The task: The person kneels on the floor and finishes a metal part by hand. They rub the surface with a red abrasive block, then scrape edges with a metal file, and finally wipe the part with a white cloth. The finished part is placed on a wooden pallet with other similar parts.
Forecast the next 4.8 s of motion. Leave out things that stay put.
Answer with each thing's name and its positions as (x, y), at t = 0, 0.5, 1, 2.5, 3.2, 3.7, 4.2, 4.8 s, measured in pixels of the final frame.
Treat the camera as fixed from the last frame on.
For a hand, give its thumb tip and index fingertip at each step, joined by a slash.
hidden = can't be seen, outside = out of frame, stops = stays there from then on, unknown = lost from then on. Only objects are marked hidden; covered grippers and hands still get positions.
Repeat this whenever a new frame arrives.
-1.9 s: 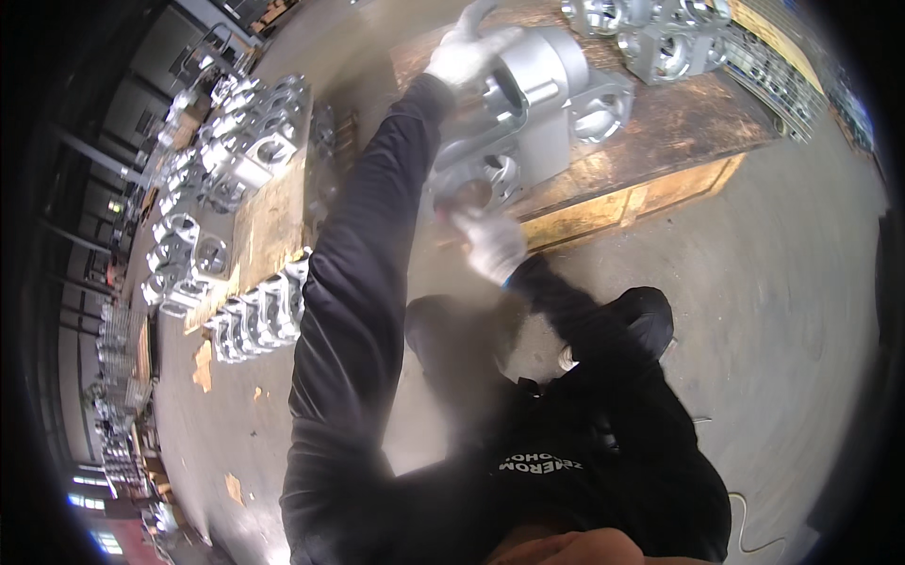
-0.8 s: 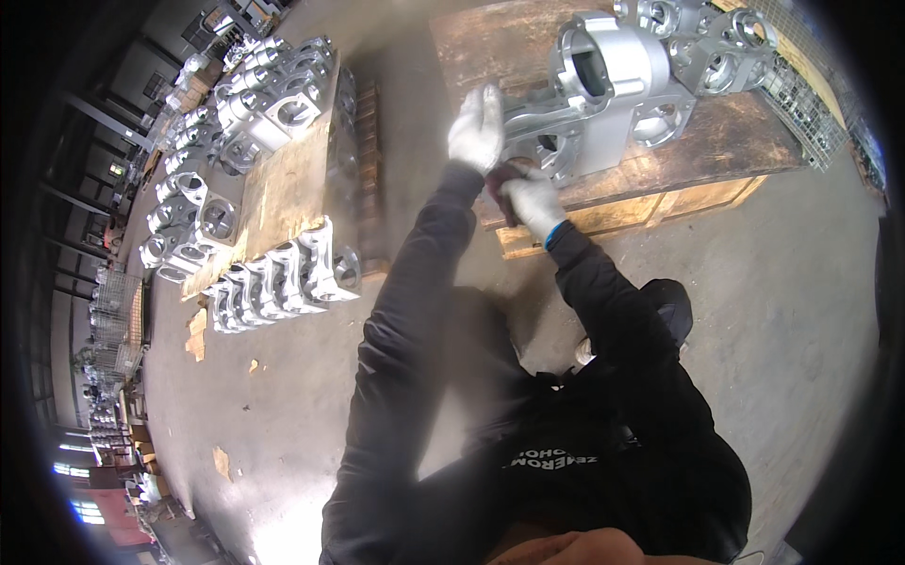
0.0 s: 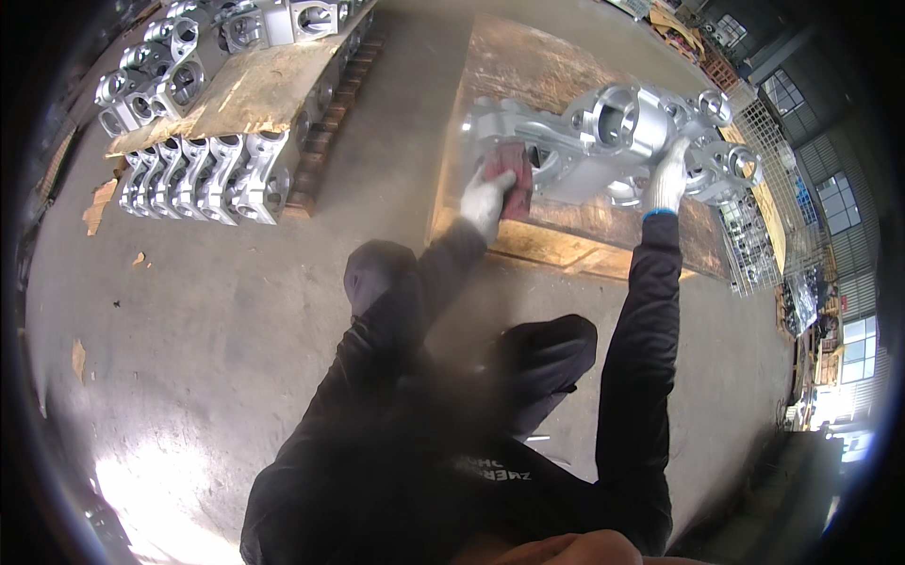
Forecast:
silver metal housing: (591, 147) (598, 160) (597, 158) (607, 152) (598, 178) (599, 175) (577, 157) (573, 159)
red abrasive pad: (512, 177) (537, 165) (539, 176) hidden (591, 212) (599, 211) (599, 232) (611, 221)
left hand: (508, 173)/(508, 164) (536, 158)/(541, 152) (538, 173)/(543, 168) (667, 205)/(675, 196) (639, 176)/(630, 162) (644, 169)/(642, 158) (588, 227)/(583, 218) (613, 219)/(619, 216)
right hand: (688, 145)/(673, 140) (687, 148)/(671, 141) (679, 146)/(674, 140) (624, 236)/(624, 228) (585, 220)/(588, 212) (603, 209)/(598, 203) (605, 228)/(600, 228) (658, 198)/(669, 211)

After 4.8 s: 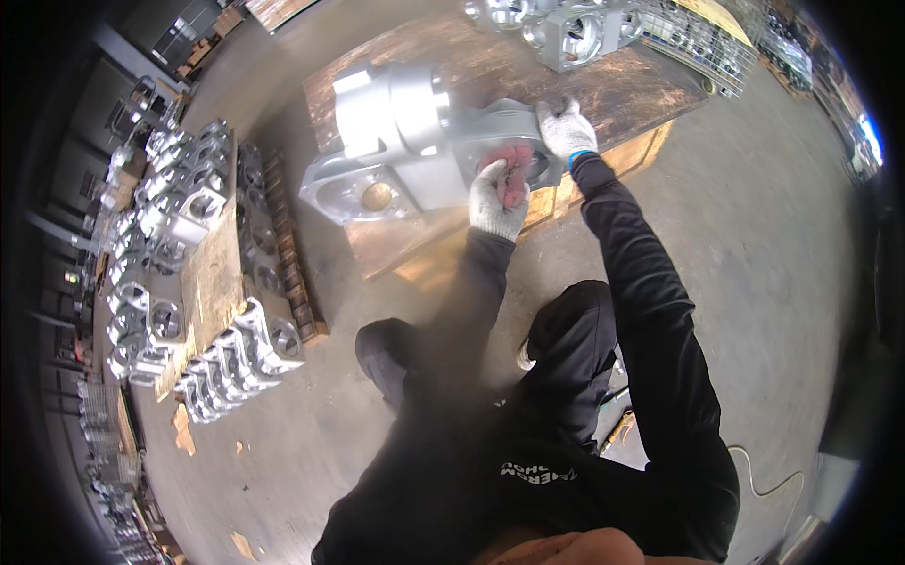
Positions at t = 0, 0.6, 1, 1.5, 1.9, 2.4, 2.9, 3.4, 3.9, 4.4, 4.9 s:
silver metal housing: (421, 158) (423, 156) (423, 154) (417, 155) (404, 160) (404, 160) (418, 153) (407, 167) (404, 168) (404, 160) (401, 155)
red abrasive pad: (511, 172) (543, 181) (542, 176) (536, 175) (534, 228) (610, 172) (561, 177) (492, 241) (502, 230) (490, 244) (506, 232)
left hand: (511, 168)/(513, 161) (540, 177)/(540, 169) (534, 170)/(537, 155) (535, 174)/(537, 166) (527, 228)/(523, 214) (439, 159)/(369, 153) (347, 46)/(335, 48) (322, 56)/(317, 57) (316, 62)/(314, 60) (312, 65)/(306, 69) (316, 67)/(305, 72)
right hand: (542, 101)/(572, 98) (543, 105)/(550, 103) (547, 106)/(556, 103) (549, 104)/(563, 97) (543, 219)/(528, 214) (601, 175)/(621, 162) (558, 199)/(554, 186) (506, 252)/(489, 230) (508, 242)/(499, 223) (495, 256)/(483, 232) (518, 246)/(506, 219)

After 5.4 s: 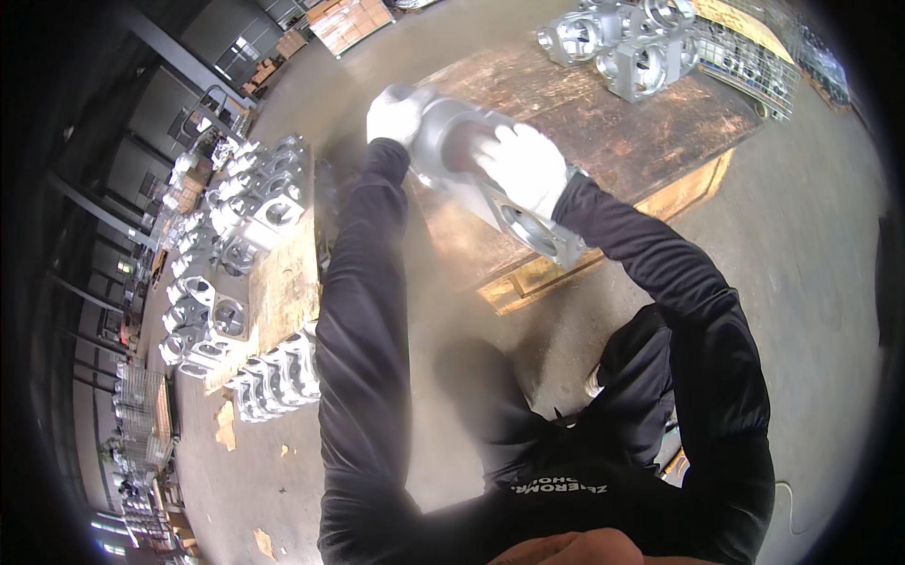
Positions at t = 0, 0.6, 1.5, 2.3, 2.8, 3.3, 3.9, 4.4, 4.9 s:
silver metal housing: (481, 184) (488, 189) (475, 194) (470, 195) (466, 203) (482, 192) (507, 186) (507, 206) (538, 220)
red abrasive pad: (474, 148) (464, 146) (598, 206) (593, 222) (485, 131) (581, 191) (690, 285) (668, 331) (647, 366)
left hand: (429, 87)/(416, 94) (429, 88)/(413, 88) (409, 99)/(409, 97) (405, 100)/(405, 97) (400, 106)/(402, 104) (420, 106)/(414, 99) (435, 91)/(424, 96) (462, 121)/(447, 117) (474, 128)/(473, 154)
right hand: (490, 176)/(472, 157) (484, 172)/(468, 154) (604, 220)/(587, 197) (598, 226)/(587, 203) (488, 116)/(491, 120) (514, 145)/(510, 148) (699, 279)/(716, 264) (681, 291)/(691, 286) (597, 271)/(592, 290)

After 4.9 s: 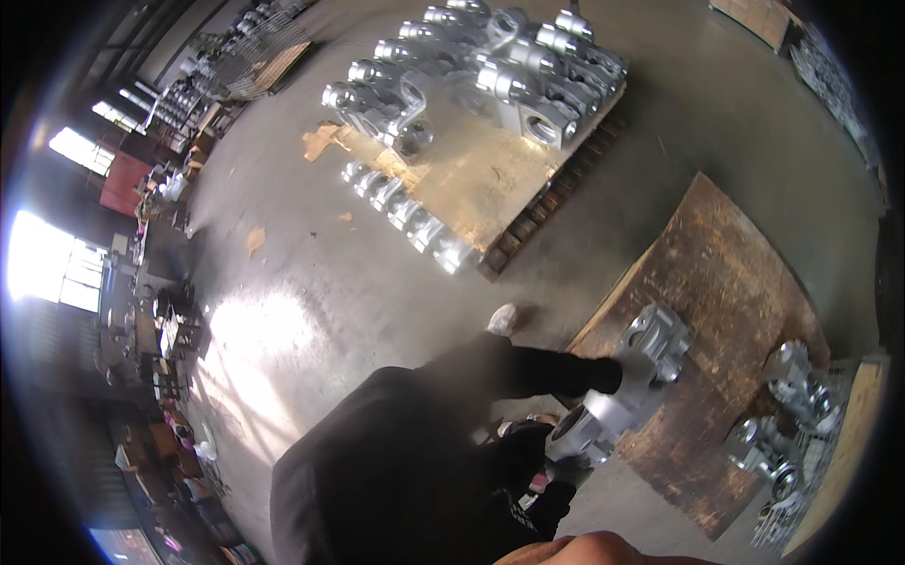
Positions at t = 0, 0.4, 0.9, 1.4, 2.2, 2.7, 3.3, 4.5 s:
silver metal housing: (622, 395) (611, 396) (516, 205) (481, 156) (480, 128) stops
silver metal housing: (764, 455) (764, 455) (764, 455) (764, 455) (764, 455) (764, 455) (764, 455) (723, 447)
left hand: (655, 395)/(642, 384) (632, 366)/(618, 364) (490, 146)/(485, 159) (474, 108)/(474, 121) (460, 110)/(443, 111) (423, 340)/(415, 340) (518, 282)/(513, 286) (558, 333)/(563, 329)
right hand: (589, 452)/(579, 447) (594, 430)/(592, 436) (568, 210)/(567, 222) (566, 166)/(562, 178) (581, 258)/(583, 270) (575, 494)/(571, 493) (562, 506)/(562, 503) (705, 432)/(710, 444)

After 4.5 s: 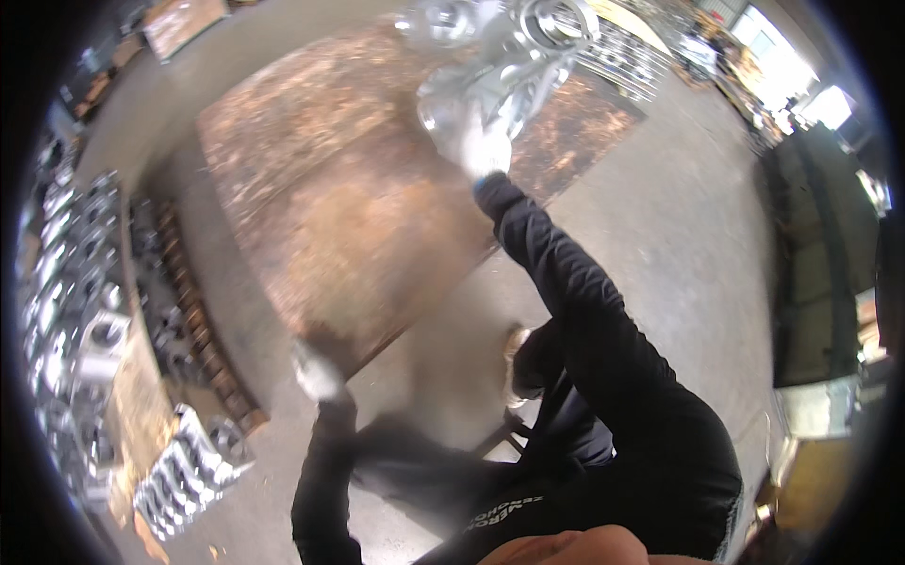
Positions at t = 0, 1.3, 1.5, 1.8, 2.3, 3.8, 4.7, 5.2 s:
silver metal housing: (502, 82) (297, 188) (294, 196) (390, 210) (427, 204) (409, 283) (423, 259) (417, 274)
metal file with dark handle: (577, 409) (577, 409) (579, 409) (585, 406) (582, 183) (440, 200) (438, 219) (454, 172)
left hand: (297, 347)/(301, 338) (177, 90)/(169, 85) (178, 88)/(171, 88) (211, 76)/(209, 82) (287, 93)/(269, 75) (256, 247)/(177, 200) (422, 126)/(372, 93) (464, 176)/(426, 165)
right hand: (469, 105)/(498, 106) (561, 419)/(564, 418) (560, 423)/(567, 428) (564, 425)/(573, 424) (585, 246)/(592, 226) (476, 279)/(484, 236) (467, 268)/(465, 221) (474, 245)/(476, 196)

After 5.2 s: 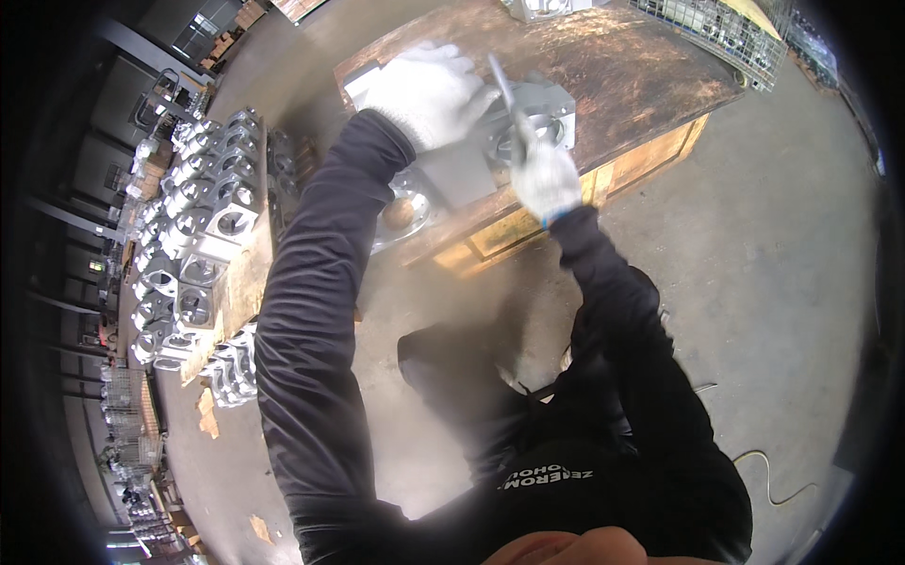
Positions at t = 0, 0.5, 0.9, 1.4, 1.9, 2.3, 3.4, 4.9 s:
metal file with dark handle: (511, 106) (526, 119) (522, 98) (542, 122) (551, 126) (557, 122) (566, 114) (556, 89)
left hand: (484, 96)/(462, 91) (476, 102)/(455, 101) (464, 104)/(450, 105) (477, 105)/(455, 105) (471, 104)/(454, 101) (468, 105)/(457, 99) (367, 72)/(339, 82) (375, 72)/(361, 70)
right hand: (518, 159)/(518, 120) (534, 171)/(539, 134) (536, 161)/(542, 125) (546, 166)/(552, 125) (548, 159)/(554, 133) (561, 166)/(567, 130) (599, 144)/(583, 124) (588, 111)/(576, 100)

